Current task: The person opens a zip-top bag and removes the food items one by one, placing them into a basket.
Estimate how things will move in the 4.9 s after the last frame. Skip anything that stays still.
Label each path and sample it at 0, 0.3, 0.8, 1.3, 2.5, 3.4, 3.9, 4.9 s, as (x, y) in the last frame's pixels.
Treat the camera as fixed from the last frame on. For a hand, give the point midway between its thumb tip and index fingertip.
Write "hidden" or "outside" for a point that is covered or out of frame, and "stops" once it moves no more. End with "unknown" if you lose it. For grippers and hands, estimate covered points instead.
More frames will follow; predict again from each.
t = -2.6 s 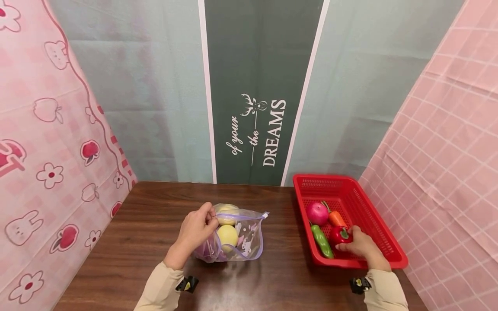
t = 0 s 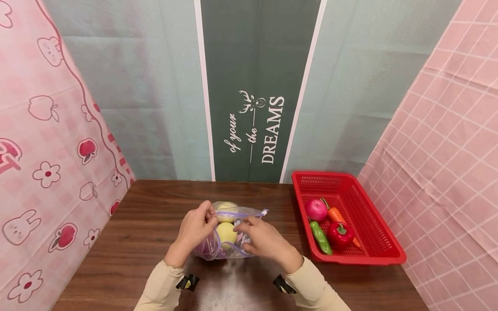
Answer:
pale yellow pear: (226, 233) (226, 233) (226, 233) (224, 232) (224, 232) (230, 239) (236, 243) (255, 234)
right hand: (244, 241) (237, 242) (229, 243) (224, 240) (220, 236) (230, 244) (238, 248) (257, 238)

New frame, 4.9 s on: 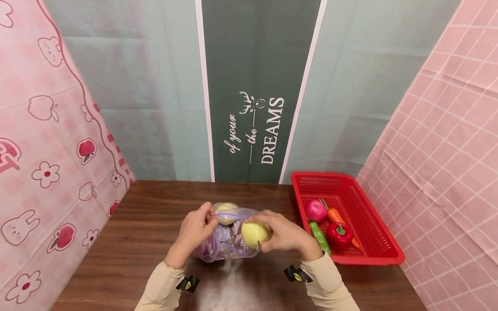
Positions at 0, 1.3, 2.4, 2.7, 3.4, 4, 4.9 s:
pale yellow pear: (255, 234) (288, 213) (316, 206) (324, 205) (341, 207) (349, 214) (352, 220)
right hand: (257, 239) (293, 217) (322, 204) (331, 203) (350, 205) (357, 213) (359, 220)

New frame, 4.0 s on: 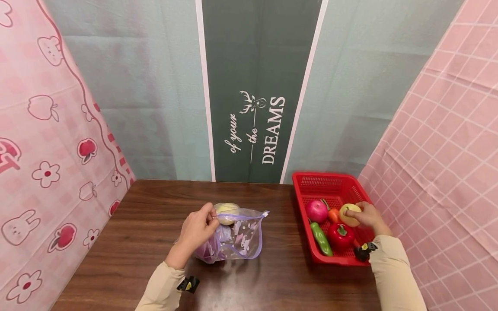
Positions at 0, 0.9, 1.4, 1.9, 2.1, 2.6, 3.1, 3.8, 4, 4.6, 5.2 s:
right hand: (359, 214) (360, 220) (363, 219) (364, 214) (363, 213) (354, 216) (337, 224) (302, 228) (293, 231) (264, 238) (242, 239)

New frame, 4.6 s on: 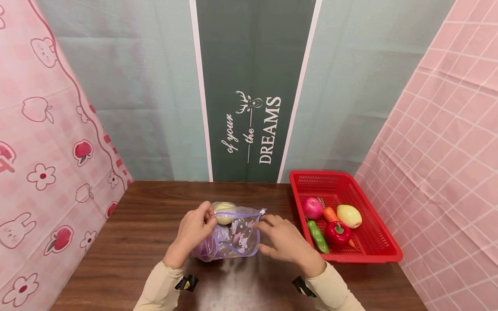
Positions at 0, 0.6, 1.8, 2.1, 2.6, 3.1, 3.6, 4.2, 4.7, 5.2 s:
pale yellow pear: (225, 213) (225, 213) (225, 213) (225, 213) (222, 210) hidden hidden (221, 224) (222, 227) (226, 228)
right hand: (261, 238) (239, 239) (219, 233) (219, 234) (219, 232) (222, 219) (224, 223) (221, 228) (222, 237) (228, 233)

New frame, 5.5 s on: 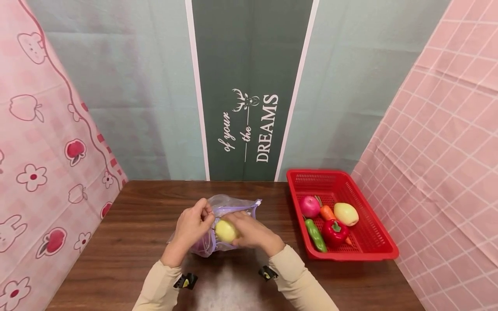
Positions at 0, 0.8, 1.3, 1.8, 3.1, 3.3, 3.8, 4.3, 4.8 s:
pale yellow pear: (227, 230) (242, 229) (251, 225) (266, 217) (311, 210) (320, 212) (338, 219) (353, 225) (363, 229)
right hand: (231, 235) (246, 233) (257, 229) (270, 222) (320, 213) (328, 215) (347, 220) (363, 226) (372, 231)

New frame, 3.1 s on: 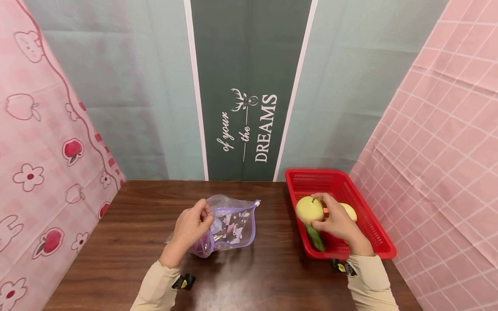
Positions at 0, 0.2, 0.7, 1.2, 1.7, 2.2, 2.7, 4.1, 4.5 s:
pale yellow pear: (310, 210) (319, 212) (336, 218) (352, 224) (361, 229) (357, 238) (355, 239) hidden (359, 241)
right hand: (318, 213) (327, 215) (345, 220) (361, 226) (370, 231) (367, 239) (364, 240) (339, 236) (319, 234)

